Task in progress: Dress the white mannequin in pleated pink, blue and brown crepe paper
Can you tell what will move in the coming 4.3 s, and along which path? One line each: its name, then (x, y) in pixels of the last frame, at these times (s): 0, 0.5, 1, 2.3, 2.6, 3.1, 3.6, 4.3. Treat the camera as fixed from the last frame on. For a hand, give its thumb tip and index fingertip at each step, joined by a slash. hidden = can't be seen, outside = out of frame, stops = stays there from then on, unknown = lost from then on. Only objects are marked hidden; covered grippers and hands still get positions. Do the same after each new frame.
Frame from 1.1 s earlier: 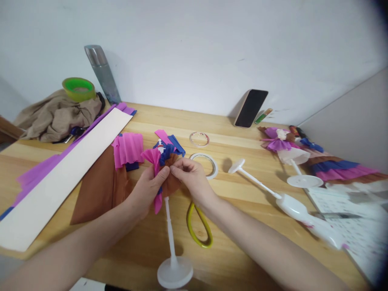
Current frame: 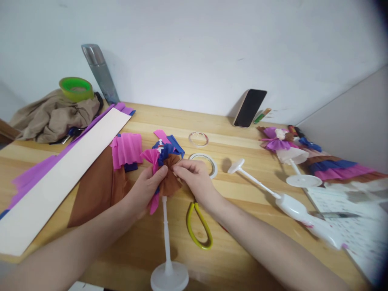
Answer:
white mannequin with pink, blue and brown crepe paper: (164, 174) (169, 174) (169, 174) (148, 165) (143, 165) (163, 187) (163, 182) (165, 185)
scissors with yellow and red handles: (196, 212) (196, 212) (196, 212) (196, 212) (196, 212) (202, 215) (234, 209) (243, 188)
left hand: (176, 166)/(172, 169) (179, 169)/(178, 173) (174, 169)/(181, 171) (148, 155)/(162, 161) (145, 154)/(157, 163) (169, 184)/(175, 188) (167, 178)/(175, 185) (172, 184)/(176, 188)
right hand: (174, 169)/(175, 177) (176, 158)/(184, 172) (187, 149)/(185, 167) (178, 197)/(183, 193) (189, 208)/(189, 199) (203, 215)/(200, 198) (229, 209)/(218, 186) (216, 191)/(207, 171)

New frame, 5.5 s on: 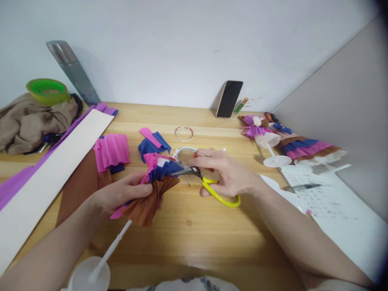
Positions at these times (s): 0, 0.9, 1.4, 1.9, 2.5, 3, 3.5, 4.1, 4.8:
left hand: (154, 186)/(167, 186) (153, 191)/(163, 191) (154, 192)/(163, 194) (153, 192)/(164, 193) (155, 193)/(166, 192) (157, 194)/(167, 196) (158, 194)/(167, 195) (161, 194)/(169, 196) (162, 191)/(177, 181)
right hand: (196, 194)/(186, 169) (197, 196)/(185, 169) (197, 193)/(186, 171) (199, 184)/(189, 174) (204, 192)/(194, 176) (202, 190)/(200, 178) (203, 193)/(195, 177) stops

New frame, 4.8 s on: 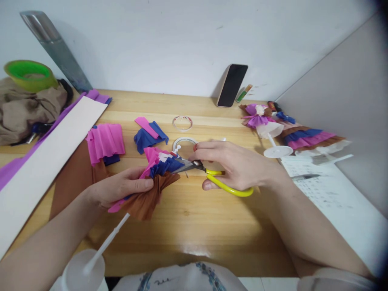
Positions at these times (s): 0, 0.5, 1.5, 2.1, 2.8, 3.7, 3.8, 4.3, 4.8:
left hand: (157, 183)/(174, 173) (158, 180)/(169, 176) (158, 181)/(167, 179) (157, 180)/(167, 178) (160, 180)/(174, 169) (158, 181)/(174, 171) (158, 182)/(174, 172) (160, 183)/(174, 172) (157, 183)/(167, 181)

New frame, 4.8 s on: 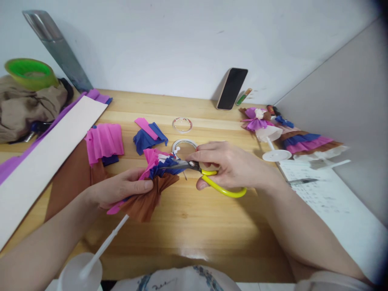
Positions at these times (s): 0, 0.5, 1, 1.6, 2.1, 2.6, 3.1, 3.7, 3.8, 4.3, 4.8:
white mannequin with pink, blue and brown crepe paper: (150, 186) (150, 186) (152, 187) (153, 188) (153, 188) (155, 189) stops
left hand: (155, 184)/(165, 183) (157, 184)/(166, 183) (158, 184)/(170, 180) (161, 186)/(176, 182) (162, 187)/(171, 187) (162, 188)/(172, 186) (164, 189)/(172, 187) (167, 189)/(178, 183) stops
right hand: (191, 183)/(189, 168) (192, 182)/(191, 170) (195, 180)/(193, 167) (198, 177)/(197, 167) (199, 179)/(191, 164) (197, 182)/(190, 167) (196, 182)/(190, 170) (197, 179)/(189, 171) stops

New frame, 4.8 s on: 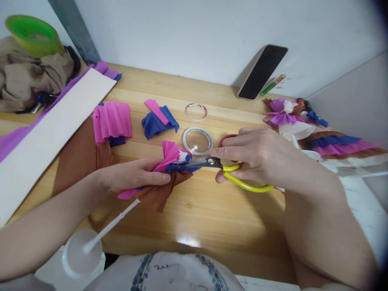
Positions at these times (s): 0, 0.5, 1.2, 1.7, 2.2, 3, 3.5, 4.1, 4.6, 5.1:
white mannequin with pink, blue and brown crepe paper: (166, 177) (165, 177) (154, 160) (157, 170) (159, 174) (151, 155) (160, 160) (163, 171) (167, 179) (170, 181)
scissors with yellow and red handles: (224, 167) (225, 162) (219, 153) (247, 136) (256, 146) (220, 175) (217, 176) (268, 152) (246, 164) (244, 164)
left hand: (174, 178)/(186, 174) (177, 178)/(190, 170) (163, 158)/(165, 159) (166, 170)/(172, 164) (170, 175)/(167, 173) (161, 149)/(170, 150) (166, 159)/(180, 153) (173, 168)/(178, 166) (176, 179)/(182, 171) (182, 181)/(187, 174)
right hand: (213, 169)/(204, 163) (214, 163)/(211, 159) (218, 160)/(212, 152) (228, 140)/(229, 135) (233, 159)/(225, 135) (217, 181)/(208, 176) (215, 178)/(209, 176) (243, 166)/(229, 147) (232, 183)/(218, 163) (231, 184)/(218, 167)

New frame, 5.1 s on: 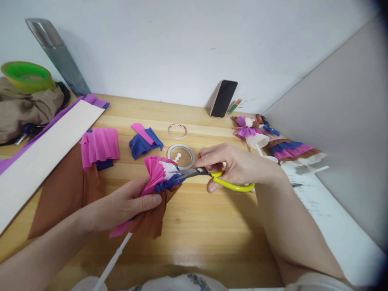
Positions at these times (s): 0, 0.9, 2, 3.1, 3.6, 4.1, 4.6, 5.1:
scissors with yellow and red handles: (213, 175) (211, 174) (214, 168) hidden hidden hidden (212, 182) (203, 177)
left hand: (165, 195)/(171, 189) (164, 196)/(165, 195) (166, 194)/(168, 190) (164, 194)/(167, 190) (164, 193)/(165, 194) (164, 192)/(165, 193) (165, 193)/(165, 196) (167, 196)/(169, 197)
right hand: (204, 193)/(196, 179) (202, 193)/(197, 180) (203, 185)/(199, 173) unknown

